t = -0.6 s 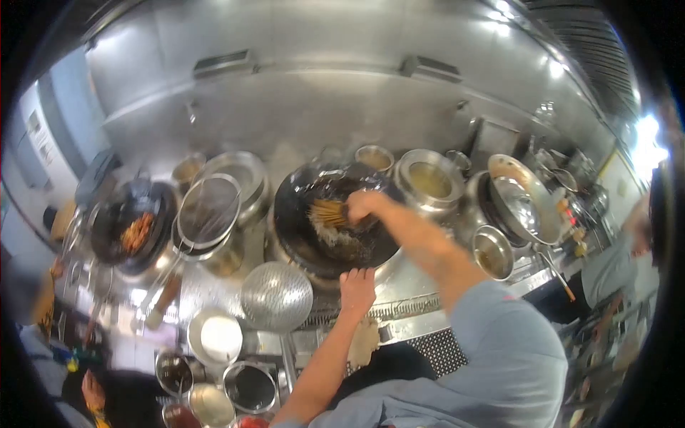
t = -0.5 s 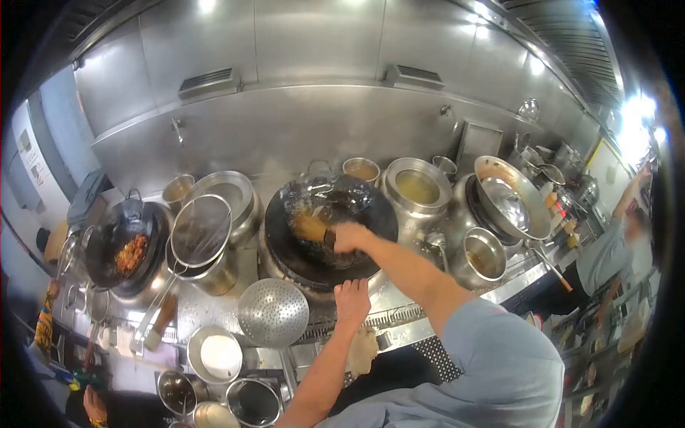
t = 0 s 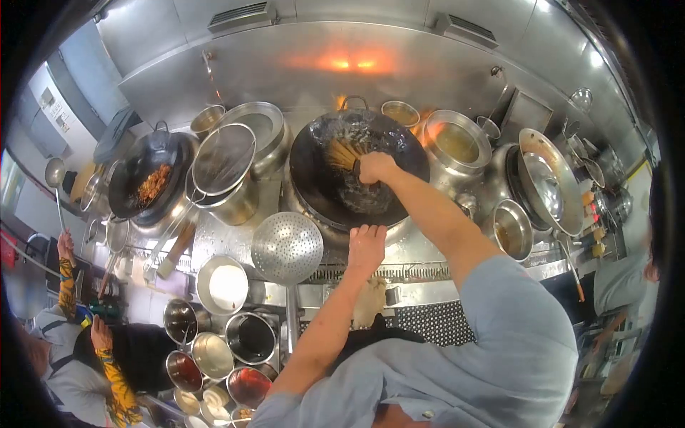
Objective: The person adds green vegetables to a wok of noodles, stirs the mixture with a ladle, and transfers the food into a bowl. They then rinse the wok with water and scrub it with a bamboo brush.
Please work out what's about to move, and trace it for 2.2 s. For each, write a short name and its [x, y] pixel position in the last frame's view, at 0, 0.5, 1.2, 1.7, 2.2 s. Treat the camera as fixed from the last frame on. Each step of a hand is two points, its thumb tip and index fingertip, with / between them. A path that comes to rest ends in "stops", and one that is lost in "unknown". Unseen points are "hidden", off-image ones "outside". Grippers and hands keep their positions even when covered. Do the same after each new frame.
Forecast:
bamboo wok brush: [349, 158] [363, 151] [401, 176] [399, 151] [405, 149]
right hand: [368, 176]/[370, 169] [375, 174]/[374, 168] [428, 179]/[425, 168] [418, 160]/[417, 153] [432, 161]/[432, 158]

